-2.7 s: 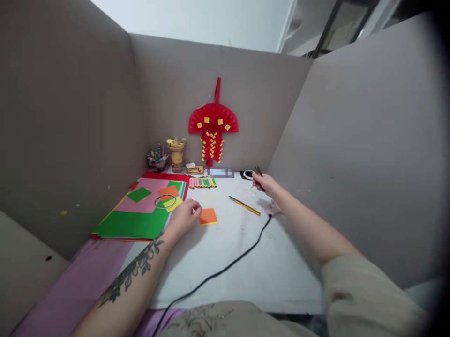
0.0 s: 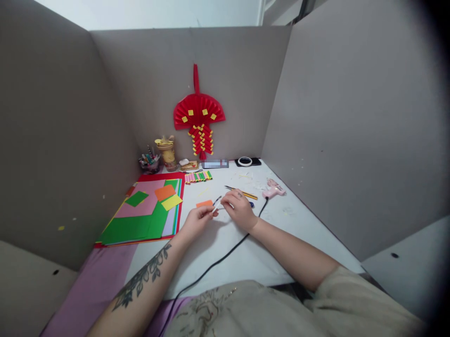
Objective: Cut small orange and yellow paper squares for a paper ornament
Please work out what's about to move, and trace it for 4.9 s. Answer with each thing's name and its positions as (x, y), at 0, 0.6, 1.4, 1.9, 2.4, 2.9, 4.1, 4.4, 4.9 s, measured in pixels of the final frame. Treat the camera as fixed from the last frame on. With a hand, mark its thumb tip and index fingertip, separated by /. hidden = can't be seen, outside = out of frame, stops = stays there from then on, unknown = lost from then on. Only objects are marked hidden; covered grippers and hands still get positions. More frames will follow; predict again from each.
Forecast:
orange paper square with yellow edging: (205, 207) (205, 207) (205, 207) (208, 207) (214, 197) (209, 220) stops
thin roll of tape: (216, 204) (211, 204) (170, 189) (158, 204) stops
yellow paper square: (171, 201) (171, 201) (171, 201) (171, 201) (171, 201) (171, 201) (178, 202) (175, 200) (193, 200)
left hand: (215, 214)/(218, 213) (211, 211)/(214, 213) (176, 198)/(176, 195) (207, 210)/(206, 192) (211, 202)/(212, 198) (199, 203)/(199, 194) (179, 203)/(177, 201) (172, 203)/(166, 200) (193, 204)/(194, 191)
right hand: (225, 202)/(221, 204) (225, 203)/(221, 204) (233, 196)/(230, 198) (230, 199)/(226, 199) (221, 204)/(227, 187) (223, 203)/(226, 192) (224, 203)/(224, 204) stops

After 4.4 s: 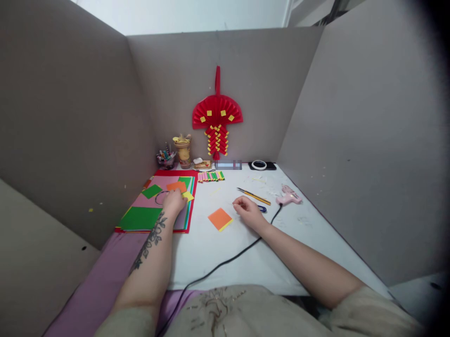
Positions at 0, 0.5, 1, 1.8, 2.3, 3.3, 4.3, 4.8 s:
orange paper square with yellow edging: (220, 219) (220, 219) (220, 219) (220, 219) (220, 219) (220, 219) (222, 218) (221, 196)
thin roll of tape: (163, 198) (163, 198) (163, 198) (194, 185) (228, 197) (176, 183) (176, 191) (176, 191)
yellow paper square: (188, 196) (206, 198) (206, 198) (185, 203) stops
left hand: (185, 198)/(179, 195) (205, 201)/(207, 189) (204, 201)/(207, 190) (191, 187)/(191, 185) (229, 205)/(229, 203) (181, 190)/(181, 191) (216, 221)/(213, 209) (221, 203)/(221, 201)
right hand: (235, 205)/(235, 206) (235, 206)/(236, 207) (238, 203)/(240, 202) (239, 203)/(238, 203) (242, 199)/(239, 202) (235, 205)/(233, 197) (247, 197)/(244, 198) (233, 203)/(234, 194)

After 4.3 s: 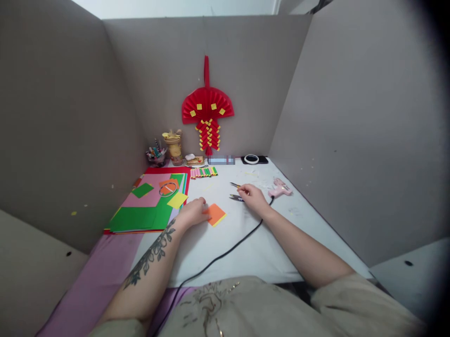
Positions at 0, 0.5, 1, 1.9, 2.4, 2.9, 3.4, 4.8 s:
orange paper square with yellow edging: (215, 214) (214, 192) (221, 207) (213, 207) stops
narrow yellow paper strip: hidden hidden hidden hidden (211, 186) (214, 193) (216, 202) (215, 210)
left hand: (209, 217)/(206, 206) (213, 199)/(214, 197) (203, 194)/(204, 193) (205, 209)/(210, 209) (202, 202)/(203, 202) (207, 197)/(210, 200) (208, 203)/(210, 204) (210, 211)/(212, 213)
right hand: (240, 192)/(237, 193) (225, 198)/(227, 189) (228, 200)/(230, 203) (210, 187)/(213, 185) (211, 186)/(212, 185) (219, 188)/(222, 190) (219, 195)/(222, 196) (218, 207)/(219, 203)

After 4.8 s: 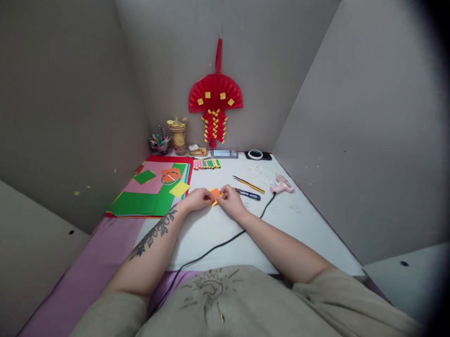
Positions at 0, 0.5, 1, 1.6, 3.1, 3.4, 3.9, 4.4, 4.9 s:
left hand: (211, 201)/(213, 203) (211, 203)/(214, 204) (211, 203)/(214, 204) (210, 204)/(214, 203) (210, 204)/(214, 202) (210, 204)/(213, 202) (209, 204)/(213, 202) (210, 194)/(207, 185) (235, 195)/(238, 193)
right hand: (220, 199)/(221, 195) (220, 199)/(221, 194) (220, 199)/(221, 194) (223, 196)/(222, 195) (228, 195)/(223, 193) (222, 203)/(215, 202) (232, 194)/(227, 192) (252, 177)/(250, 171) (272, 173)/(263, 169)

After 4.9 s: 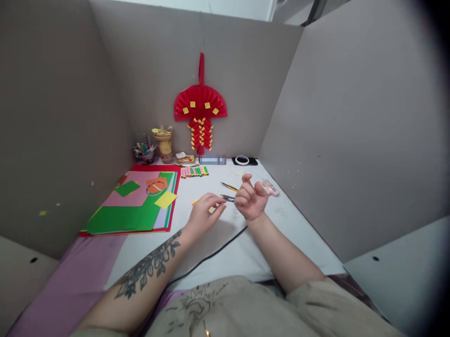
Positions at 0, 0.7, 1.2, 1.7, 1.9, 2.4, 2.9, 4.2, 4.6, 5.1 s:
orange paper square with yellow edging: (203, 205) (203, 205) (205, 206) (213, 205) (212, 206) (214, 203) (206, 193) (194, 188) stops
dark thread snips: (229, 198) (229, 198) (229, 198) (229, 198) (229, 198) (229, 198) (229, 198) (229, 200) (228, 187) (216, 192)
narrow yellow paper strip: (207, 210) (207, 210) (204, 199) (211, 195) (211, 195) (211, 193) (208, 201) (198, 194) stops
left hand: (222, 205)/(224, 202) (188, 195)/(189, 197) (199, 206)/(198, 201) (209, 201)/(205, 193) (206, 197)/(204, 202) (213, 205)/(205, 191) (210, 202)/(206, 193) (201, 196)/(195, 194) (200, 194)/(195, 192) (202, 194)/(198, 190)
right hand: (256, 181)/(248, 177) (226, 193)/(222, 193) (221, 199)/(218, 194) (219, 194)/(219, 198) (218, 195)/(218, 199) (220, 192)/(221, 196) (213, 198)/(215, 200) (228, 204)/(230, 201) (225, 192)/(224, 193) (215, 194)/(214, 198)

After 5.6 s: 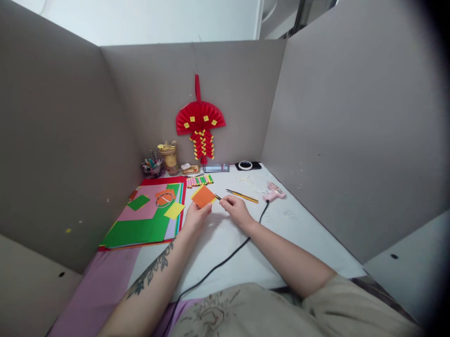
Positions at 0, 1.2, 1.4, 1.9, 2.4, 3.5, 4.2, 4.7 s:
orange paper square with yellow edging: (203, 197) (203, 197) (202, 197) (204, 198) (204, 198) (206, 199) (217, 197) (215, 196)
dark thread snips: (220, 198) (224, 195) (231, 194) (235, 192) (248, 186) hidden hidden hidden
narrow yellow paper strip: (210, 202) (210, 202) (209, 202) (210, 203) (211, 203) (213, 204) (213, 190) (212, 189)
right hand: (221, 201)/(222, 206) (225, 196)/(224, 201) (227, 196)/(228, 196) (232, 192)/(230, 193) (238, 189)/(239, 186) (222, 202)/(222, 200) (220, 204)/(221, 205) (226, 198)/(228, 201)

